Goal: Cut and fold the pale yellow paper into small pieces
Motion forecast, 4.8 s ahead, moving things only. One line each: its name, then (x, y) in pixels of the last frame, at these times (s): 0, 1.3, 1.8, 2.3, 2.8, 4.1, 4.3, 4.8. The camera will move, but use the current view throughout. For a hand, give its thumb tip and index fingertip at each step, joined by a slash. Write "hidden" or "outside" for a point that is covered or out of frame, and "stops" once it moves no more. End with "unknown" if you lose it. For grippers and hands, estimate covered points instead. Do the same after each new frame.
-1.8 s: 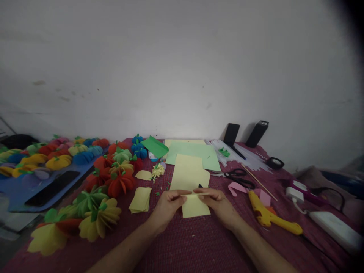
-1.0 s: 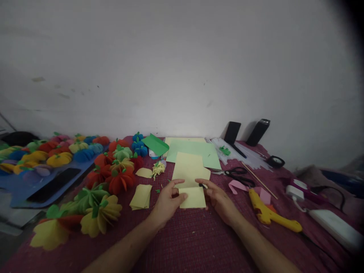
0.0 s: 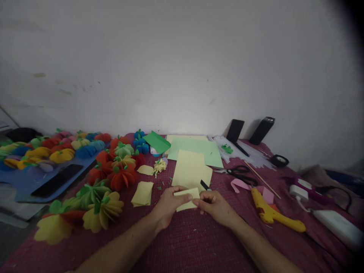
small pale yellow paper: (187, 199) (195, 202) (195, 205) (203, 199) (198, 212) (203, 206) (208, 194) (196, 193)
left hand: (192, 196)/(190, 192) (192, 195)/(195, 201) (193, 195)/(197, 201) (185, 187)/(190, 187) (194, 200)/(193, 211) (191, 195)/(189, 207) (187, 189)/(190, 197) (191, 191)/(193, 202)
right hand: (195, 201)/(200, 210) (203, 193)/(203, 198) (198, 194)/(198, 198) (208, 189)/(208, 193) (198, 200)/(197, 202) (206, 192)/(206, 196) (211, 184)/(211, 189) (206, 191)/(207, 200)

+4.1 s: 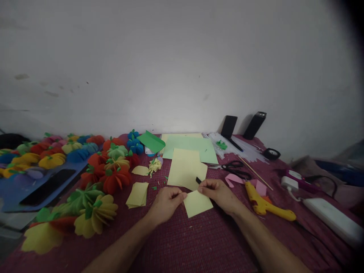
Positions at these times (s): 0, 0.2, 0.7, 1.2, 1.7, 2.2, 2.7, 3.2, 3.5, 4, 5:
small pale yellow paper: (197, 203) (202, 191) (190, 190) (188, 190) (188, 190) (187, 195) (191, 215) (195, 209) (190, 187) (146, 182) (139, 191)
left hand: (185, 193)/(183, 205) (181, 187)/(184, 195) (185, 189)/(188, 200) (183, 187)/(188, 198) (182, 187)/(188, 198) (185, 190)/(188, 196) (190, 204)/(192, 210) (184, 199)/(184, 206) (181, 187)/(184, 185) (145, 184)/(144, 170) (155, 198)/(151, 183)
right hand: (200, 189)/(200, 193) (205, 181)/(205, 185) (200, 188)/(201, 197) (199, 191)/(201, 200) (200, 187)/(201, 200) (197, 197)/(199, 205) (194, 202)/(194, 207) (202, 195)/(204, 201) (202, 182)/(202, 189) (194, 193)/(193, 199) (204, 184)/(200, 181)

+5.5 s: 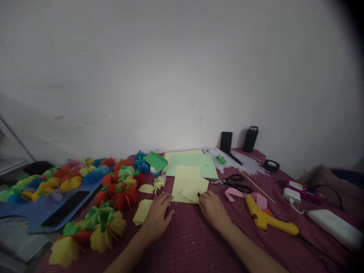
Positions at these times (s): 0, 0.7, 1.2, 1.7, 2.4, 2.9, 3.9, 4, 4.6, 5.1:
pale yellow paper sheet: (194, 190) (174, 198) (182, 213) (183, 217) (180, 216) (181, 214) (179, 222) (179, 222) (185, 231) (182, 226)
left hand: (172, 210)/(174, 197) (169, 200)/(174, 197) (176, 208)/(181, 209) (173, 210)/(176, 213) (177, 208)/(176, 197) (177, 207)/(175, 195) (178, 211)/(178, 220) (178, 210)/(178, 220) (185, 218)/(185, 229) (181, 215)/(181, 225)
right hand: (201, 200)/(200, 205) (195, 205)/(192, 198) (191, 207)/(187, 210) (196, 206)/(192, 208) (189, 209)/(188, 199) (190, 209)/(196, 220) (188, 217)/(195, 224) (188, 217)/(195, 224) (187, 216)/(187, 220) (196, 202)/(197, 208)

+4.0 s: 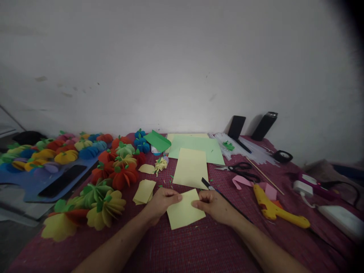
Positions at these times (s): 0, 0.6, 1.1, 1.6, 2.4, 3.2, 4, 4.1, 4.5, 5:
pale yellow paper sheet: (185, 209) (192, 219) (189, 214) (193, 223) (200, 204) (189, 197) (195, 224) (194, 225) (186, 220) (190, 232)
left hand: (183, 196)/(183, 205) (191, 205)/(190, 215) (186, 201)/(186, 210) (192, 202)/(189, 215) (187, 195)/(191, 200) (180, 188)/(183, 192) (187, 202)/(185, 209) (185, 200)/(182, 208) (182, 189)/(178, 195) (194, 200)/(189, 202)
right hand: (194, 204)/(201, 210) (193, 202)/(192, 205) (204, 190)/(204, 195) (195, 199)/(196, 205) (206, 185)/(205, 191) (200, 202)/(203, 207) (197, 206)/(197, 210) (198, 207)/(199, 211) (195, 211)/(194, 215) (199, 242)/(202, 248)

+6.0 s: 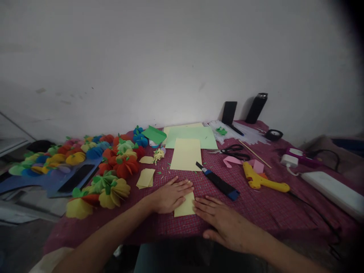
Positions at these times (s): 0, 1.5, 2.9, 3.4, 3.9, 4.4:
blue and black utility knife: (219, 183) (219, 183) (219, 183) (219, 183) (214, 180) (220, 239)
left hand: (185, 200)/(195, 189) (191, 199)/(197, 185) (169, 218)/(183, 198) (174, 221)/(185, 202) (178, 206)/(185, 201) (177, 206)/(184, 195)
right hand: (207, 237)/(194, 212) (212, 252)/(195, 220) (210, 214)/(201, 200) (215, 192)/(209, 181) (214, 182)/(212, 171) (234, 240)/(214, 219)

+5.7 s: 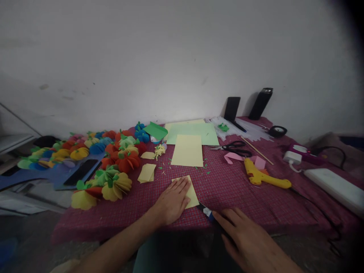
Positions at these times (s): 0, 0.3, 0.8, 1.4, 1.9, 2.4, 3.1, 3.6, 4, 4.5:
blue and black utility knife: (218, 224) (215, 222) (216, 217) (211, 210) (206, 206) (209, 205) (209, 200) (204, 194) (205, 193) (214, 189)
right hand: (230, 234)/(211, 214) (226, 233)/(209, 213) (225, 226)/(209, 208) (218, 217)/(205, 201) (213, 212)/(201, 197) (217, 211)/(205, 197) (213, 205)/(203, 192) (208, 198)/(199, 187) (211, 198)/(201, 186) (217, 191)/(209, 179)

